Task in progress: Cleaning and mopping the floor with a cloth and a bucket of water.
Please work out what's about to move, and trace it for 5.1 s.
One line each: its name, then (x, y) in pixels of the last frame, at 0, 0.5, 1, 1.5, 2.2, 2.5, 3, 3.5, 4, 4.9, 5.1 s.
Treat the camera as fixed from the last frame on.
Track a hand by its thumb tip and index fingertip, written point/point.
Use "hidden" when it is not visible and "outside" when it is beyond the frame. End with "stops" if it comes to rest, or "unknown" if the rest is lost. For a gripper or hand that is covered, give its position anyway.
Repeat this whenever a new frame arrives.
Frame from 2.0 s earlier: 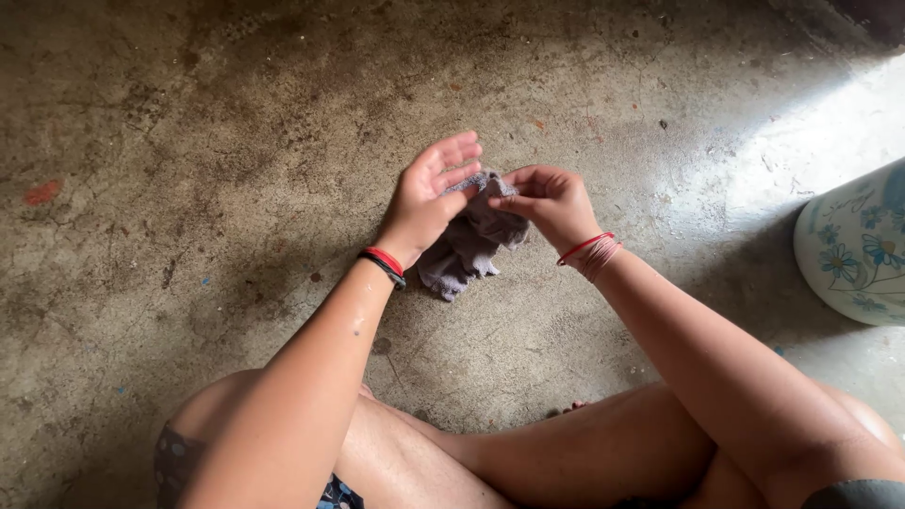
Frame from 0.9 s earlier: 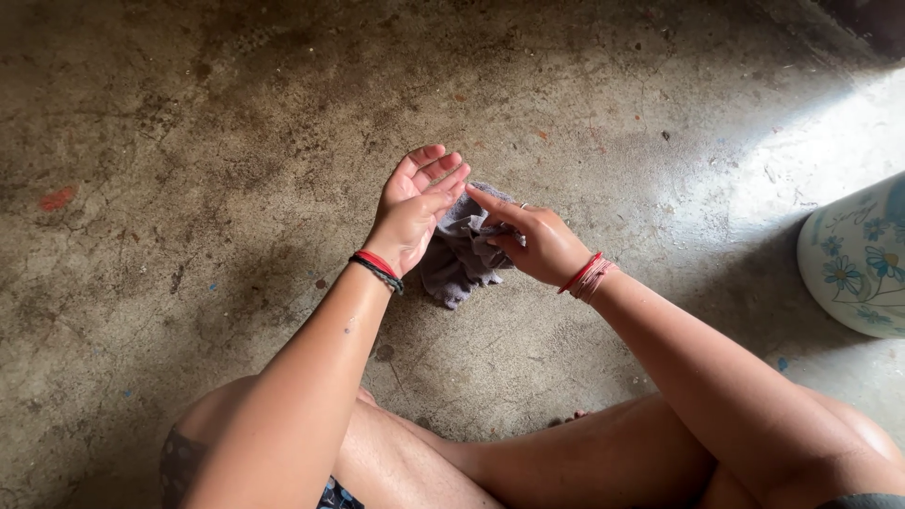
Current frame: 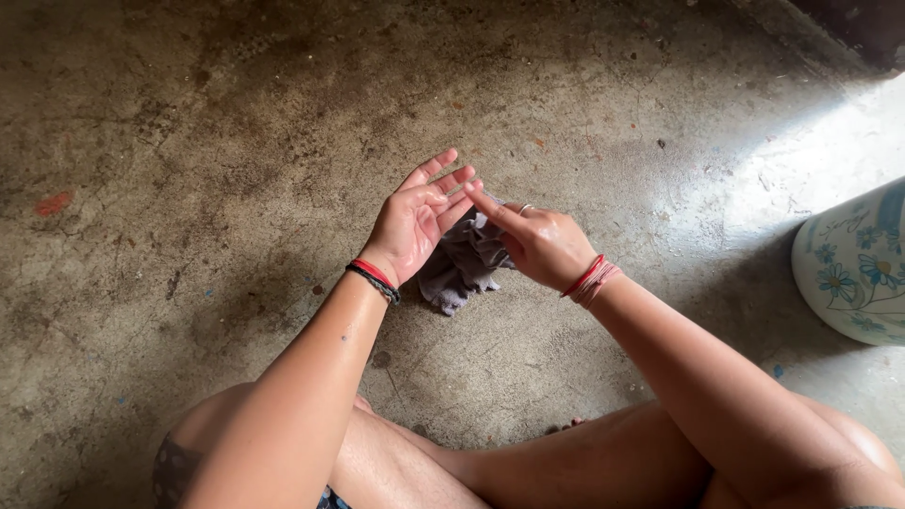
grey-purple cleaning cloth: (462, 260) (462, 260) (462, 260) (462, 260) (462, 260) (462, 260) (474, 254) (477, 251) (442, 292) outside outside
left hand: (439, 198)/(453, 155) (463, 199)/(465, 169) (454, 188)/(461, 168) (459, 195)/(465, 170) (460, 195)/(469, 176) (461, 199)/(469, 179) (479, 257)/(487, 220) (454, 211)/(441, 190) (396, 196)/(415, 189) outside outside
right hand: (507, 238)/(469, 187) (501, 251)/(448, 220) (503, 243)/(455, 202) (504, 247)/(450, 212) (498, 237)/(461, 198) (506, 242)/(451, 213) (498, 225)/(484, 201) (524, 209)/(516, 174) (529, 202)/(510, 174) (61, 24)/outside (90, 13)/outside

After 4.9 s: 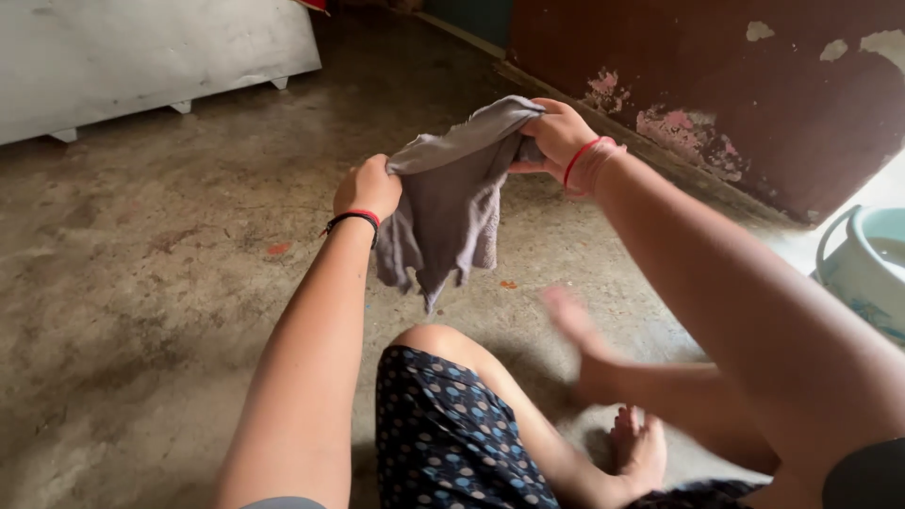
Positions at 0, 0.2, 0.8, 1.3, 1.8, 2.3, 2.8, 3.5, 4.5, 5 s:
grey-purple cleaning cloth: (448, 198) (458, 184) (517, 157) (516, 157) (514, 149) (514, 142) (519, 140) (560, 138) (535, 122) (615, 133)
left hand: (391, 175)/(388, 166) (392, 182)/(404, 147) (482, 150)/(486, 128) (511, 155)/(501, 154) (517, 145)/(512, 138) (516, 137)/(512, 132) (529, 141)/(513, 132) (578, 138)/(573, 134) (546, 126)/(537, 114) (622, 139)/(629, 125)
right hand: (519, 119)/(505, 108) (516, 120)/(502, 113) (560, 119)/(554, 110) (531, 175)/(530, 161) (518, 155)/(517, 147) (518, 148)/(516, 140) (564, 150)/(572, 139) (570, 158)/(577, 149) (570, 153)/(576, 144) (567, 159)/(573, 152)

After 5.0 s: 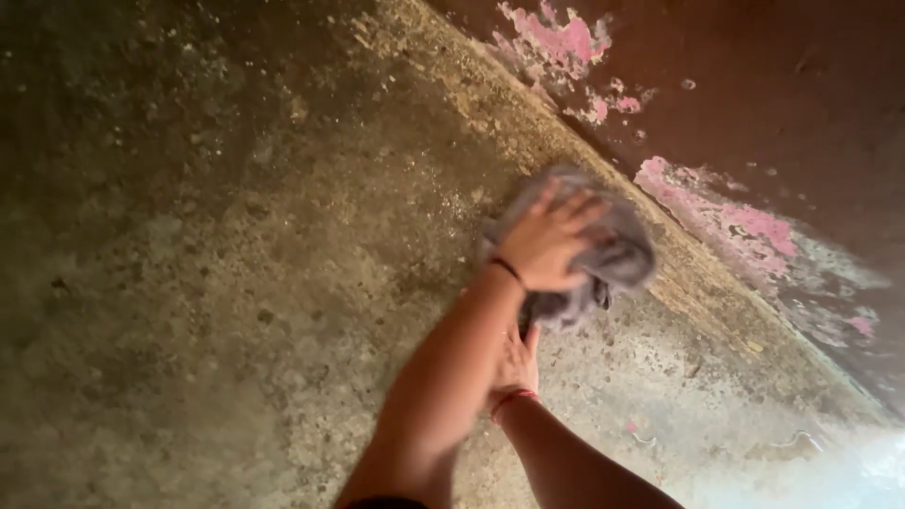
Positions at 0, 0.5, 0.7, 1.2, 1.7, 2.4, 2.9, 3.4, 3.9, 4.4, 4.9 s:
grey-purple cleaning cloth: (577, 249) (449, 95) (501, 140) (414, 260) (438, 373) (621, 272) (808, 425) (661, 438) (455, 500) outside outside
left hand: (594, 280)/(618, 232) (466, 97)/(449, 37) (523, 156)/(519, 100) (444, 306)/(393, 245) (488, 404)/(441, 363) (676, 267)/(663, 228) (831, 471)/(834, 436) (660, 453)/(662, 425) outside/(475, 487) outside outside
right hand: (454, 343)/(467, 288) (461, 337)/(474, 285) (459, 335)/(472, 283) (454, 343)/(468, 303) (588, 389)/(606, 343) (738, 463)/(754, 416) (872, 460)/(879, 452) outside/(708, 472) outside/(653, 496) outside/(762, 506) outside/(690, 508)

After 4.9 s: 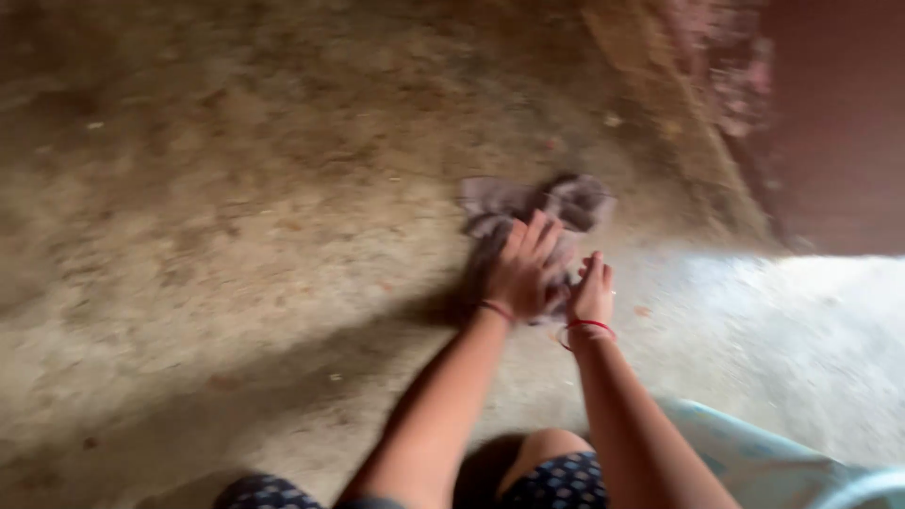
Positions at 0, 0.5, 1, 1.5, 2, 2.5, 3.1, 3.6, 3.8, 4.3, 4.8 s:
grey-purple cleaning cloth: (534, 230) (218, 164) outside (47, 39) outside (321, 246) (331, 247) (374, 272) (528, 310) (323, 390) (312, 473)
left hand: (563, 289)/(571, 251) (247, 194)/(227, 155) outside (88, 84)/(83, 61) (24, 223)/outside (363, 299)/(365, 262) (374, 299)/(371, 259) (442, 301)/(437, 274) (568, 351)/(568, 329) (354, 404)/(340, 373) (398, 458)/(376, 433)
right hand: (588, 262)/(584, 258) (278, 184)/(286, 154) (169, 190)/(154, 141) (165, 186)/(158, 136) (169, 190)/(161, 138) (362, 353)/(392, 250) (378, 363)/(389, 249) (497, 388)/(515, 356) (581, 395)/(592, 362) (453, 467)/(470, 391) (456, 438)/(459, 394)

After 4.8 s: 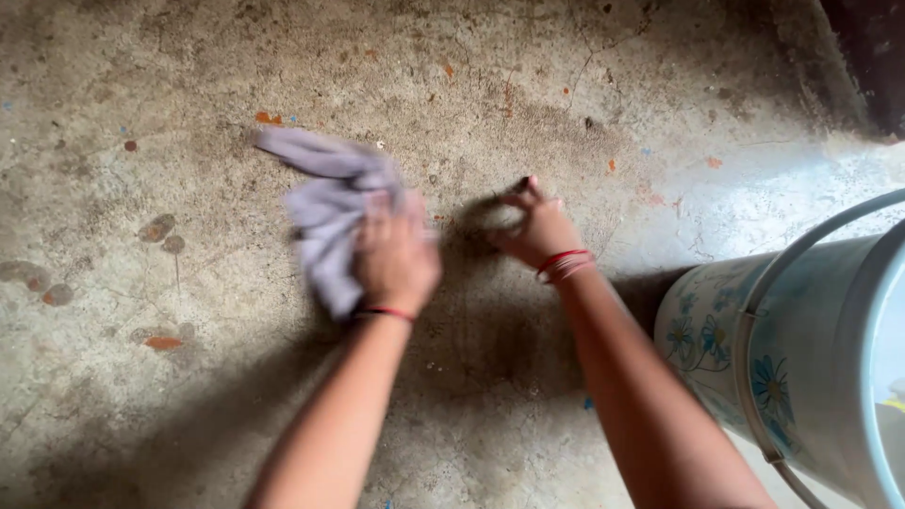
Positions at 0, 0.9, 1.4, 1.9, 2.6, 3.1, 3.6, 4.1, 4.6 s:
grey-purple cleaning cloth: (339, 212) (490, 268) (198, 191) (136, 291) outside outside outside outside outside
left hand: (429, 233)/(414, 192) (488, 251)/(488, 233) (212, 196)/(186, 163) (223, 300)/(170, 277) outside outside outside outside outside
right hand: (492, 241)/(505, 195) (545, 176)/(557, 176) (250, 187)/(249, 145) (220, 223)/(225, 184) (85, 301)/(44, 237) (67, 291)/(28, 236) (93, 232)/(103, 185) outside outside

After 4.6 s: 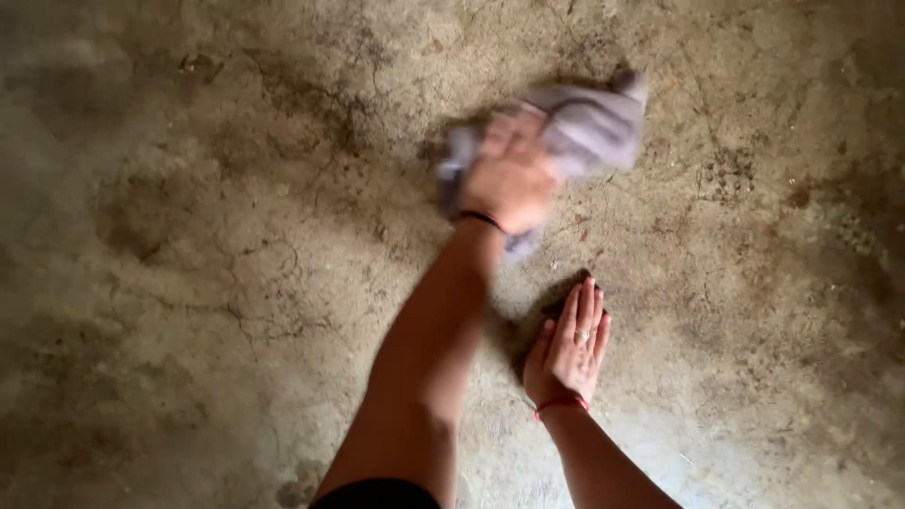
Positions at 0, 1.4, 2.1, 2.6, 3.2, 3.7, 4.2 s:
grey-purple cleaning cloth: (537, 148) (781, 204) (333, 130) (647, 257) (398, 432) outside outside
left hand: (544, 189)/(564, 150) (796, 256)/(855, 243) (381, 155)/(362, 110) (677, 311)/(724, 299) (427, 449)/(408, 418) outside/(422, 500) outside
right hand: (549, 322)/(584, 283) (595, 304)/(628, 264) (587, 302)/(614, 261) (657, 363)/(695, 328) outside outside outside

